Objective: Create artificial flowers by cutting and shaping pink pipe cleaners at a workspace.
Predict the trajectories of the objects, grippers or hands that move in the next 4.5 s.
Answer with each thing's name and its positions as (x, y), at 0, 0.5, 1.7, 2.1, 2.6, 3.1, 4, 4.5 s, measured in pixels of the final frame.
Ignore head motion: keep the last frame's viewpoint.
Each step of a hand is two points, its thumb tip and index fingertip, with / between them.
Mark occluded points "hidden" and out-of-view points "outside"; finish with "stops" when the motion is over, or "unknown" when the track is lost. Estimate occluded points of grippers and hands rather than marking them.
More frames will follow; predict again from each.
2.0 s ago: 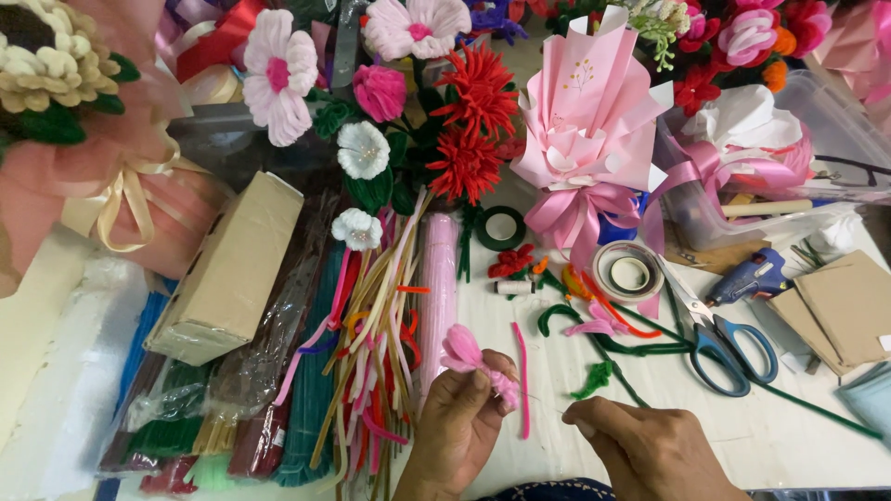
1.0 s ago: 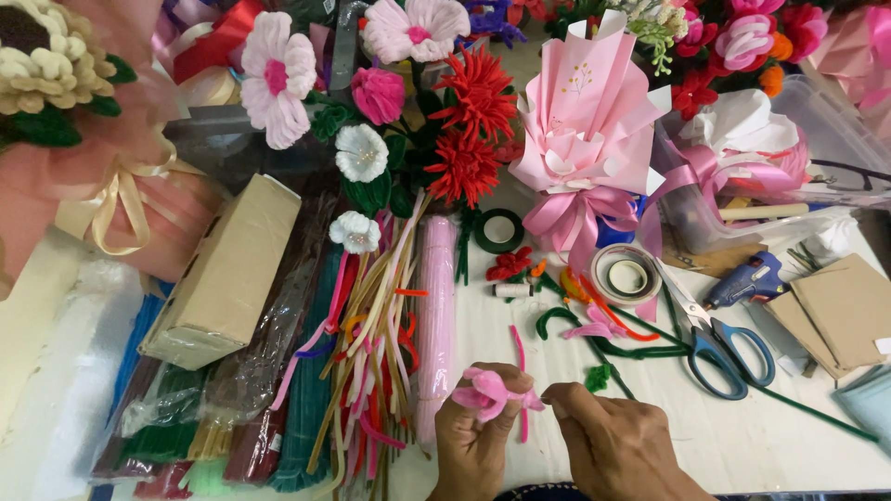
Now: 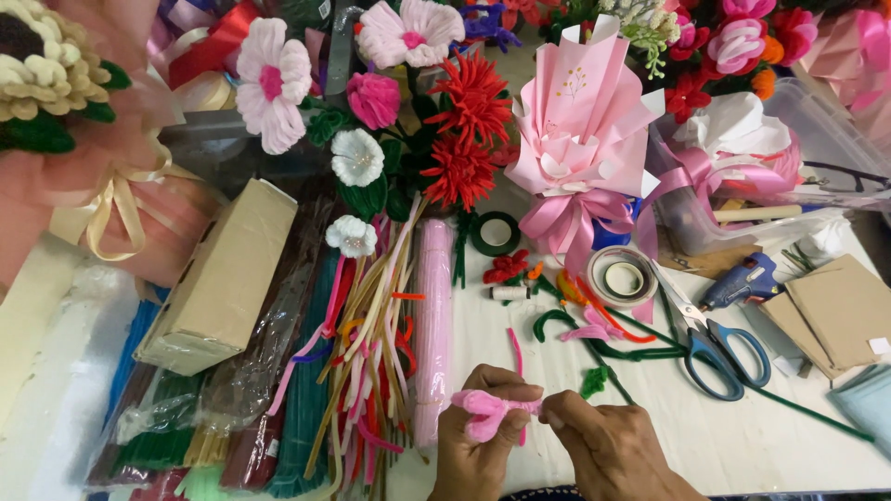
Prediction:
light pink pipe cleaner flower: (487, 411) (492, 418) (491, 402) (491, 407) (517, 412) (511, 406) (474, 387) (458, 372)
thin floral wire: (586, 415) (544, 408) hidden hidden hidden hidden hidden (509, 399)
left hand: (525, 411)/(541, 394) (526, 414)/(538, 398) (520, 408)/(533, 395) (525, 412)/(540, 403) (545, 414)/(548, 400) (542, 411)/(546, 406) (498, 394)/(519, 397) (480, 381)/(502, 384)
right hand: (554, 417)/(548, 421) (552, 411)/(552, 417) (550, 426)/(532, 429) (546, 427)/(546, 436) (547, 421)/(516, 397) (543, 410)/(555, 437) (517, 412)/(529, 436) (526, 412)/(510, 416)

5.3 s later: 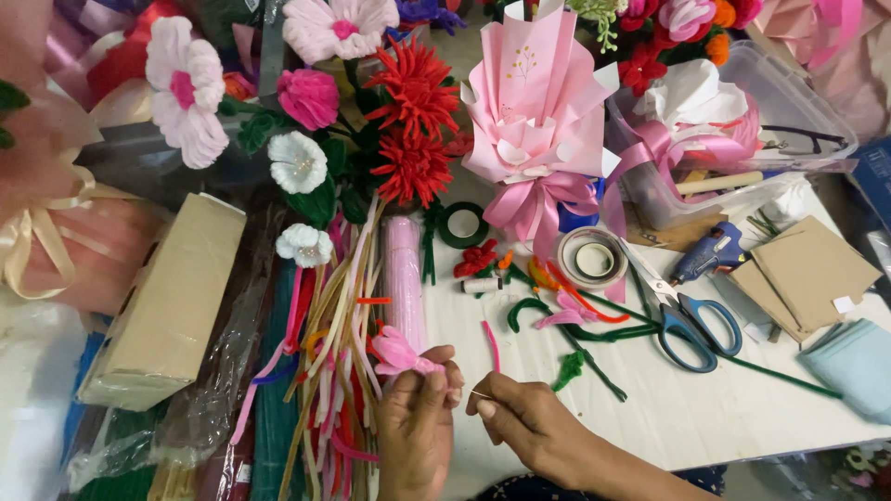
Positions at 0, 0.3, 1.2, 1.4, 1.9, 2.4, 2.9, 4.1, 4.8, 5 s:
light pink pipe cleaner flower: (401, 354) (383, 346) (373, 307) (365, 293) (419, 312) (435, 333) (472, 362) (527, 147) (480, 299) (480, 363)
thin floral wire: (479, 394) (462, 398) (457, 378) (457, 378) (476, 361) (479, 367) hidden hidden hidden hidden
left hand: (437, 375)/(451, 359) (416, 368)/(432, 367) (405, 325)/(418, 321) (398, 310)/(407, 305) (453, 333)/(468, 325) (469, 352)/(492, 345) (481, 383)/(500, 359) (536, 174)/(547, 174) (507, 302)/(529, 319) (497, 356)/(517, 350)
right hand: (483, 401)/(474, 417) (482, 410)/(479, 427) (481, 403)/(470, 412) (492, 401)/(484, 419) (485, 371)/(476, 365) (491, 376)/(473, 372) (503, 385)/(496, 395) (544, 247)/(528, 258) (531, 329)/(530, 346) (528, 350)/(520, 366)

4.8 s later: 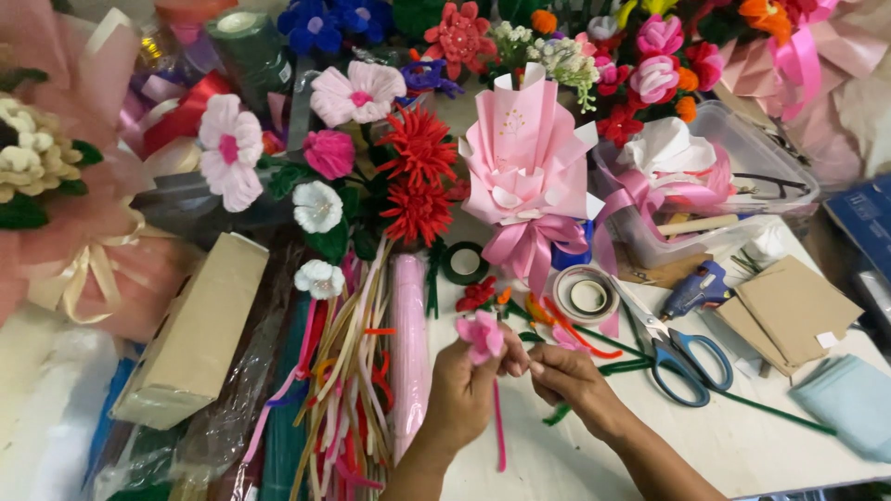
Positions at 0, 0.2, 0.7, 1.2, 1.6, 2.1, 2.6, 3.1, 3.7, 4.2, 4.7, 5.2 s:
light pink pipe cleaner flower: (482, 335) (481, 391) (431, 359) (420, 370) (464, 397) (486, 407) (492, 404) (497, 401) (484, 376) (478, 383) (463, 372) (452, 363)
left hand: (505, 338)/(525, 354) (495, 385)/(513, 380) (457, 372)/(472, 366) (447, 375)/(467, 376) (481, 398)/(492, 390) (485, 405)/(498, 391) (483, 407)/(492, 393) (484, 406)/(491, 400) (486, 397)/(483, 409) (483, 399)/(485, 411) (479, 394)/(489, 378) (472, 377)/(484, 368)
right hand: (531, 366)/(530, 382) (528, 385)/(521, 400) (514, 404)/(499, 420) (524, 407)/(512, 423) (520, 412)/(510, 421) (525, 413)/(518, 426) (522, 414)/(512, 424) (523, 415)/(524, 432) (507, 425)/(498, 432) (501, 428)/(485, 431) (496, 425)/(480, 431) (503, 413)/(498, 423)

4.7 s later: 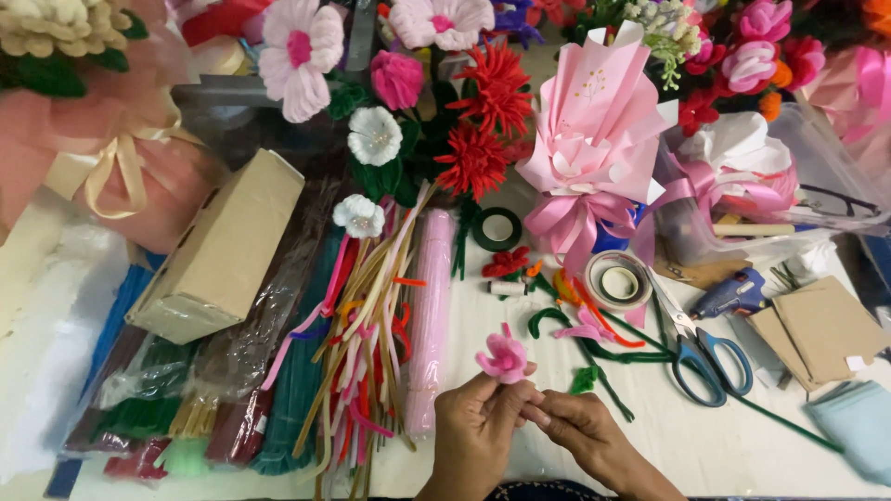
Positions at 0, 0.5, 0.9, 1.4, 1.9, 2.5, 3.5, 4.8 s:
light pink pipe cleaner flower: (504, 356) (480, 344) (415, 347) (435, 335) (474, 316) (448, 322) (485, 306) (489, 328)
thin floral wire: hidden (526, 389) (533, 428) (541, 420) (549, 412) (547, 417) hidden hidden
short hot pink pipe cleaner: (505, 330) (505, 330) (505, 330) (558, 293) (562, 396) (562, 396) (545, 335) (515, 355)
left hand: (527, 384)/(537, 368) (505, 362)/(515, 353) (445, 366)/(457, 356) (462, 351)/(473, 345) (497, 332)/(507, 326) (472, 337)/(483, 336) (515, 322)/(518, 320) (360, 423)/(372, 400)
right hand: (531, 416)/(509, 419) (530, 402)/(522, 411) (522, 363)/(532, 364) (571, 318)/(568, 308) (560, 317)/(564, 312) (561, 391)/(554, 390) (544, 357)/(547, 355) (521, 363)/(516, 352)

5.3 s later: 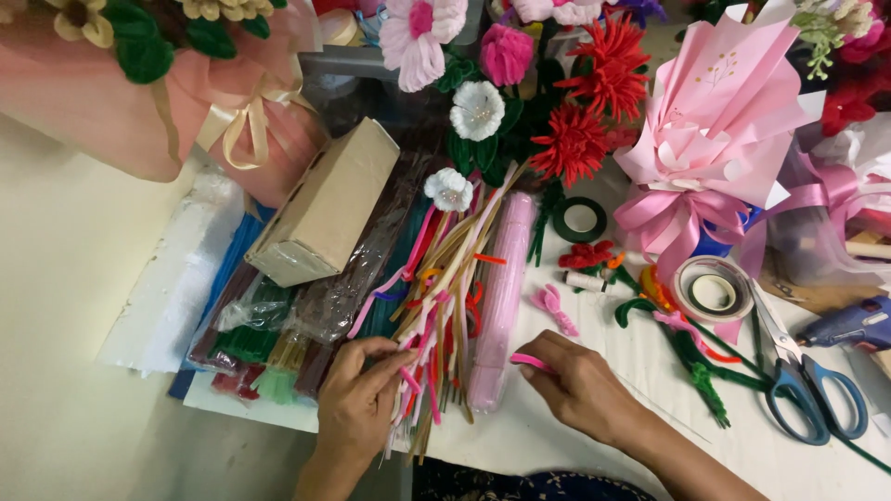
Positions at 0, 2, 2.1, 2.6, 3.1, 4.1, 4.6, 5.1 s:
short hot pink pipe cleaner: (529, 362) (798, 366) (800, 369) (765, 380) (751, 390) outside outside (772, 361)
long hot pink pipe cleaner: (411, 380) (846, 377) (848, 381) outside (748, 382) (704, 267) (784, 444) (686, 387)
hot pink pipe cleaner: hidden hidden hidden (443, 292) (446, 289) (484, 409) (585, 400) (611, 410)
left hand: (400, 369)/(410, 347) (445, 316)/(439, 297) (445, 314)/(435, 301) (441, 307)/(439, 311) (425, 311)/(430, 325) (434, 385)/(427, 363) (538, 366)/(562, 337) (577, 344)/(583, 286)
right hand: (522, 369)/(515, 361) outside outside (823, 397)/(802, 376) (666, 364)/(638, 353) (573, 430)/(606, 436) (637, 431)/(657, 457) (726, 364)/(671, 352)

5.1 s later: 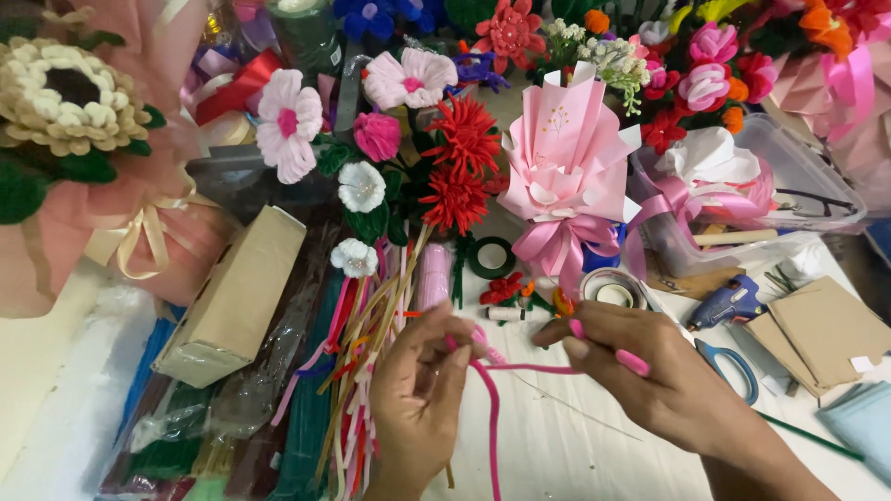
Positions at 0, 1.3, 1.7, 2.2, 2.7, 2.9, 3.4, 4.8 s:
short hot pink pipe cleaner: (576, 328) (816, 203) (485, 263) (484, 279) stops
long hot pink pipe cleaner: (550, 369) (711, 249) (599, 339) (545, 310) stops
hot pink pipe cleaner: (493, 404) (452, 354) (467, 362) (460, 349) (525, 373) (531, 406) (541, 352) (539, 355)
left hand: (462, 354)/(447, 302) (407, 319)/(376, 272) (419, 326)/(390, 281) (413, 318)/(383, 279) (485, 389)/(492, 349) (515, 417)/(523, 394) (488, 397)/(503, 407) (529, 408)/(547, 416)
right hand: (568, 341)/(537, 343) (790, 194)/(764, 203) (495, 266)/(501, 242) (481, 363)/(467, 385) (555, 389)/(559, 418) (556, 402)/(562, 434) (560, 351)/(558, 376) (553, 318)/(552, 336)

